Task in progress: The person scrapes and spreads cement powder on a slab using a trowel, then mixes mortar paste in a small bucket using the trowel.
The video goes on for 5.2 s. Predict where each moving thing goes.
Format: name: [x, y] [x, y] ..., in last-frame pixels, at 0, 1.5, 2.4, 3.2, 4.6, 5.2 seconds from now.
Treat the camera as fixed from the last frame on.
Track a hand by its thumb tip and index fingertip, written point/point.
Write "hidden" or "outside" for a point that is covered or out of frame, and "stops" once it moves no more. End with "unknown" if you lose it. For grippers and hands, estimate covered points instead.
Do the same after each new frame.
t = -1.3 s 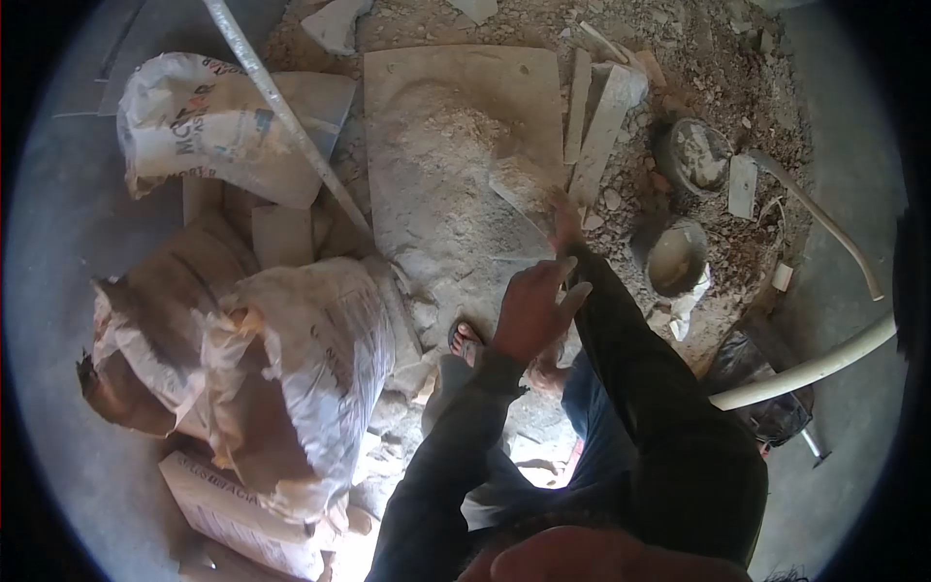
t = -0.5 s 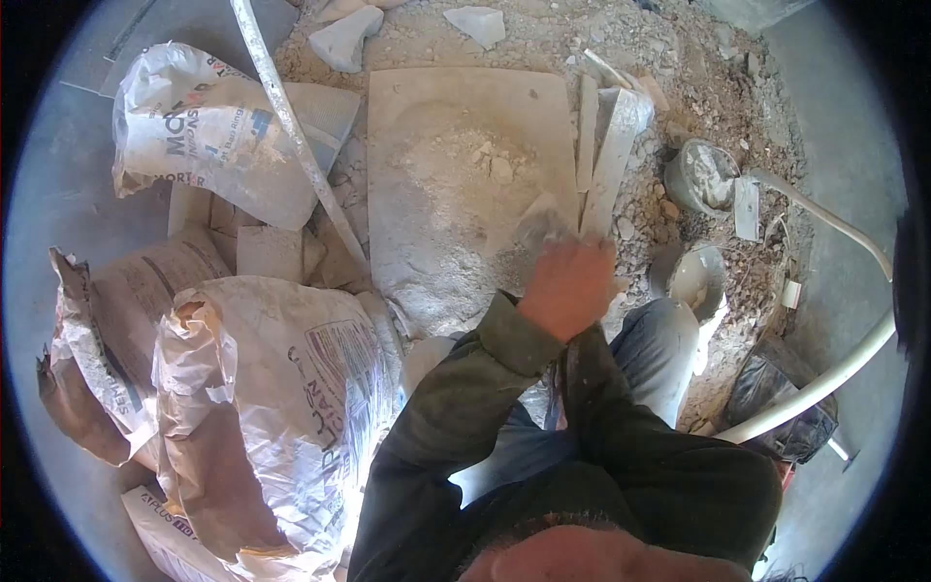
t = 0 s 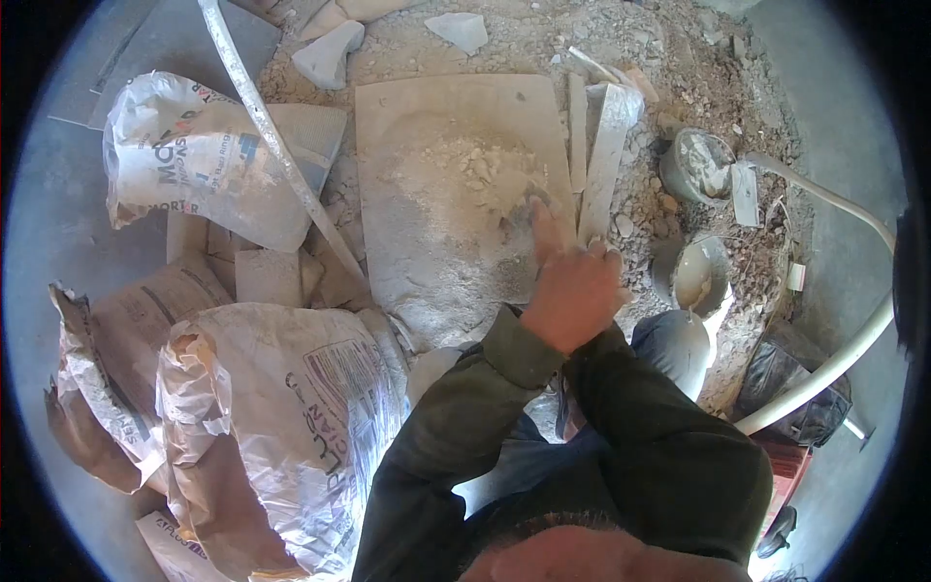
flat rectangular metal trowel blade: [525, 215] [537, 156] [523, 159] [513, 210] [471, 190] [518, 227]
left hand: [625, 297]/[606, 268] [605, 303]/[588, 263] [609, 292]/[590, 266] [603, 298]/[589, 277] [585, 299]/[578, 272] [574, 290]/[565, 263]
right hand: [530, 229]/[553, 215] [541, 151]/[544, 151] [533, 165]/[541, 165] [527, 193]/[529, 194] [488, 210]/[491, 202] [528, 262]/[523, 256]

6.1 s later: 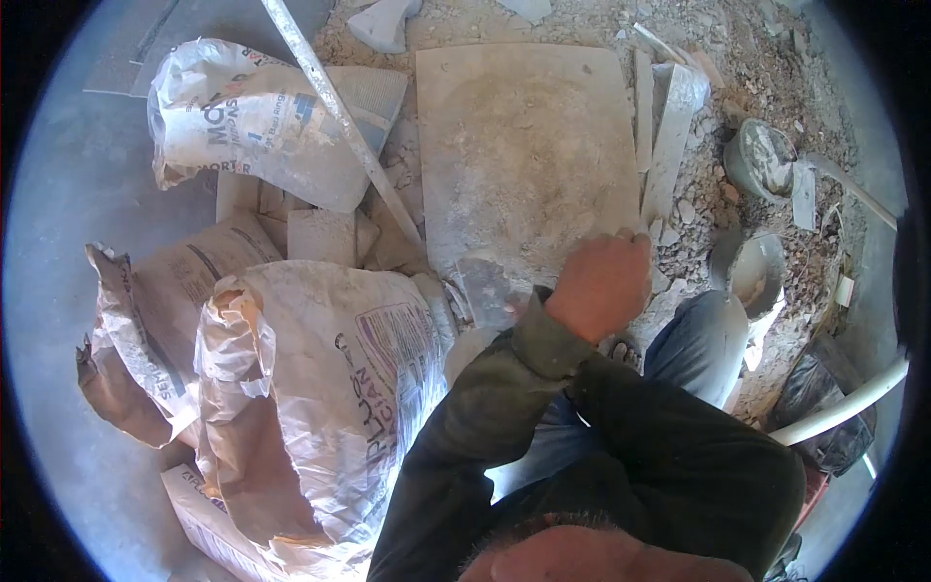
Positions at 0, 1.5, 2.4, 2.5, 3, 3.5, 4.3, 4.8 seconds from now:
flat rectangular metal trowel blade: [487, 292] [484, 131] [626, 104] [632, 128] [585, 107] [594, 97] [619, 196] [567, 105]
left hand: [642, 279]/[635, 250] [595, 258]/[589, 217] [604, 276]/[604, 235] [611, 285]/[612, 242] [630, 300]/[630, 253] [620, 317]/[615, 268] [621, 309]/[620, 261] [624, 305]/[623, 259]
right hand: [526, 245]/[522, 240] [484, 167]/[495, 153] [634, 113]/[643, 107] [639, 132]/[645, 125] [593, 137]/[598, 131] [600, 111]/[602, 102] [627, 204]/[626, 201] [592, 130]/[595, 120]

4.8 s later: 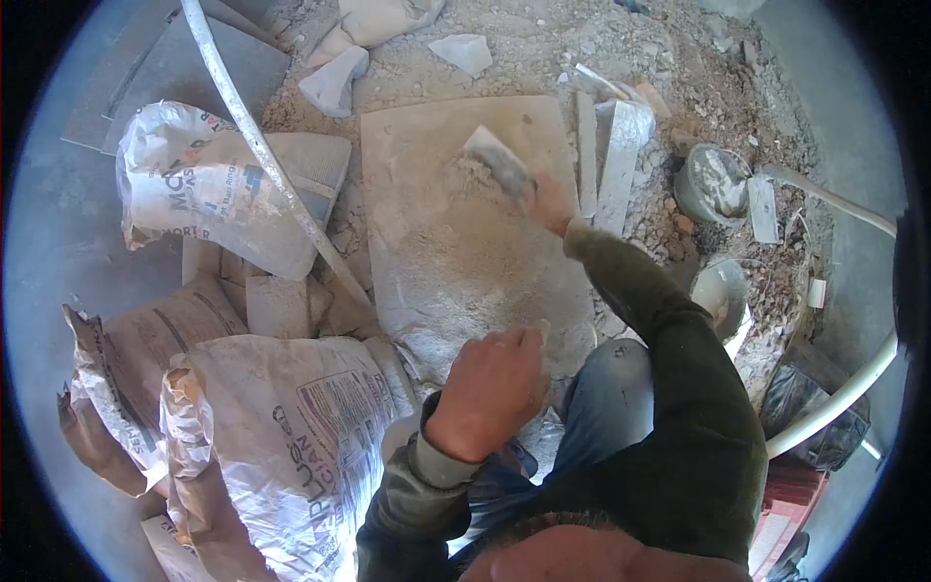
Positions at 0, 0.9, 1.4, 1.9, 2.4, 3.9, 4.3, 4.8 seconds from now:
flat rectangular metal trowel blade: [499, 163] [508, 162] [564, 272] [536, 218] [533, 187] [518, 222] [593, 235] [732, 334]
left hand: [542, 371]/[538, 326] [553, 376]/[548, 330] [538, 355]/[532, 314] [551, 356]/[545, 314] [551, 361]/[548, 319] [552, 356]/[553, 318] [548, 316]/[551, 286] [556, 300]/[550, 282]
right hand: [526, 186]/[529, 174] [540, 180]/[538, 165] [574, 267]/[567, 264] [541, 206]/[536, 204] [561, 200]/[561, 183] [541, 221]/[537, 215] [618, 264]/[617, 250] [748, 351]/[746, 345]

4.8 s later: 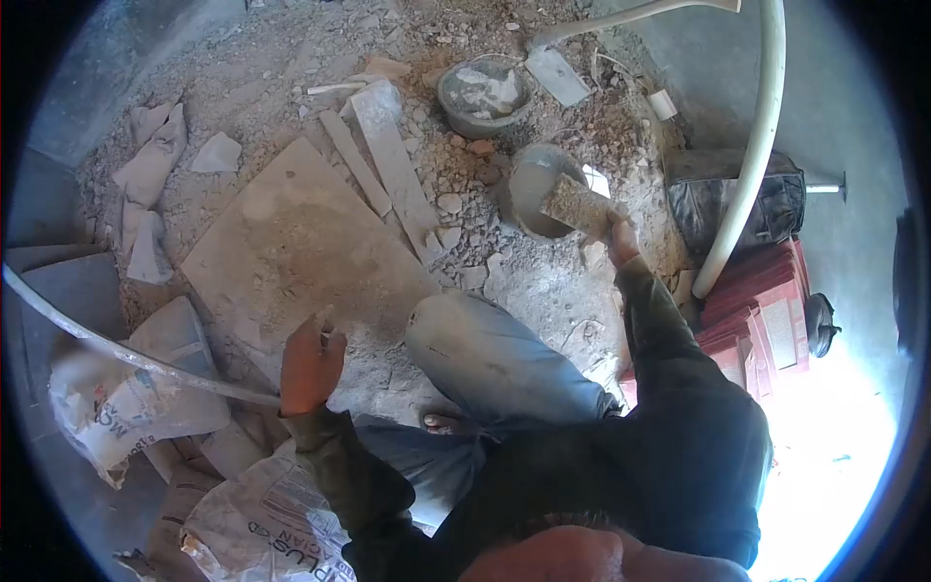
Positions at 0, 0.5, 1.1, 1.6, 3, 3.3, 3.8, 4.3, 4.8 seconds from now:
flat rectangular metal trowel blade: [580, 208] [581, 201] [444, 258] [331, 262] [563, 201] [561, 186] [249, 218] [210, 251] [248, 268]
left hand: [338, 335]/[330, 323] [329, 336]/[322, 317] [335, 348]/[324, 332] [350, 393]/[330, 368] [333, 350]/[321, 330] [337, 349]/[326, 343] [341, 404]/[313, 379] [354, 456]/[313, 426] [342, 430]/[313, 406]
right hand: [608, 210]/[603, 206] [604, 200]/[605, 198] [468, 246]/[461, 243] [328, 258]/[330, 254] [584, 196]/[578, 195] [588, 182]/[581, 176] [247, 209]/[248, 197] [214, 251]/[213, 245] [257, 270]/[253, 267]

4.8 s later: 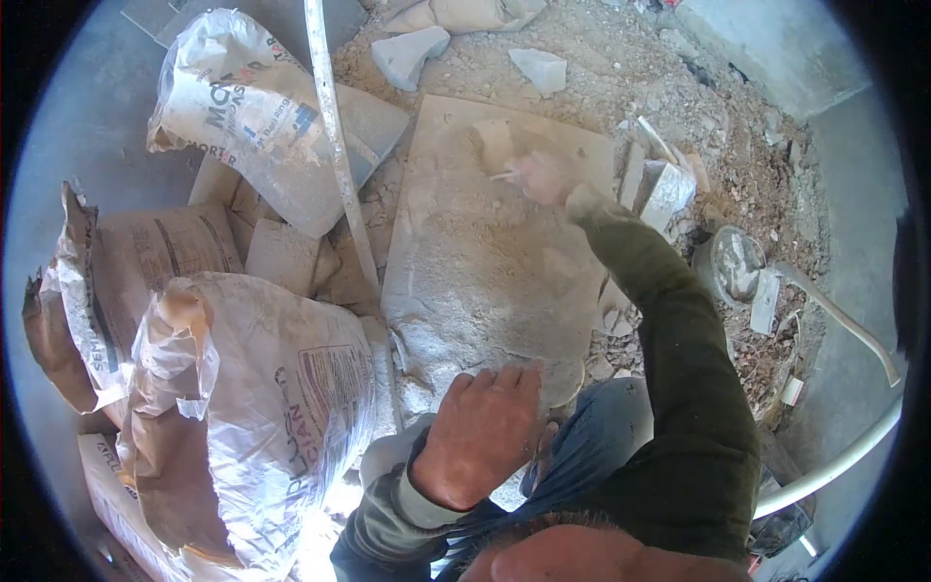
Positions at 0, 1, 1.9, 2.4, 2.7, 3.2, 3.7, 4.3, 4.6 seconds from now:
flat rectangular metal trowel blade: [508, 175] [593, 169] [580, 141] [603, 166] [564, 188] [580, 182] [564, 236] [640, 270] [717, 378]
left hand: [539, 414]/[531, 366] [557, 407]/[554, 360] [569, 404]/[567, 361] [565, 405]/[562, 360] [571, 399]/[569, 356] [559, 392]/[560, 350] [558, 388]/[563, 349] [560, 321]/[554, 302] [554, 306]/[551, 284]
right hand: [514, 185]/[510, 178] [593, 165]/[597, 166] [573, 140]/[577, 143] [600, 166]/[607, 168] [566, 180]/[569, 177] [583, 180]/[582, 177] [570, 225]/[560, 226] [677, 288]/[665, 278] [739, 399]/[733, 388]

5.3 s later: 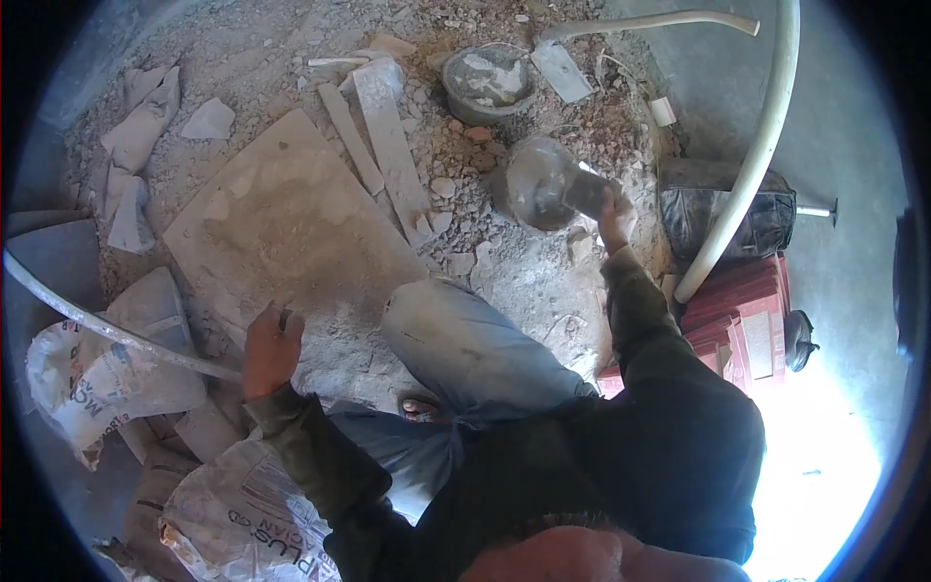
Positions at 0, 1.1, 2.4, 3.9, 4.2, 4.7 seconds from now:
flat rectangular metal trowel blade: [577, 189] [334, 249] [585, 189] [362, 248] [505, 205] [563, 178]
left hand: [296, 320]/[287, 300] [281, 373]/[270, 354] [273, 327]/[267, 310] [286, 354]/[274, 332] [280, 330]/[274, 315] [278, 326]/[271, 309]
right hand: [607, 190]/[609, 189] [343, 231]/[338, 229] [609, 195]/[608, 194] [397, 239]/[386, 239] [544, 210]/[528, 200] [590, 181]/[579, 172]

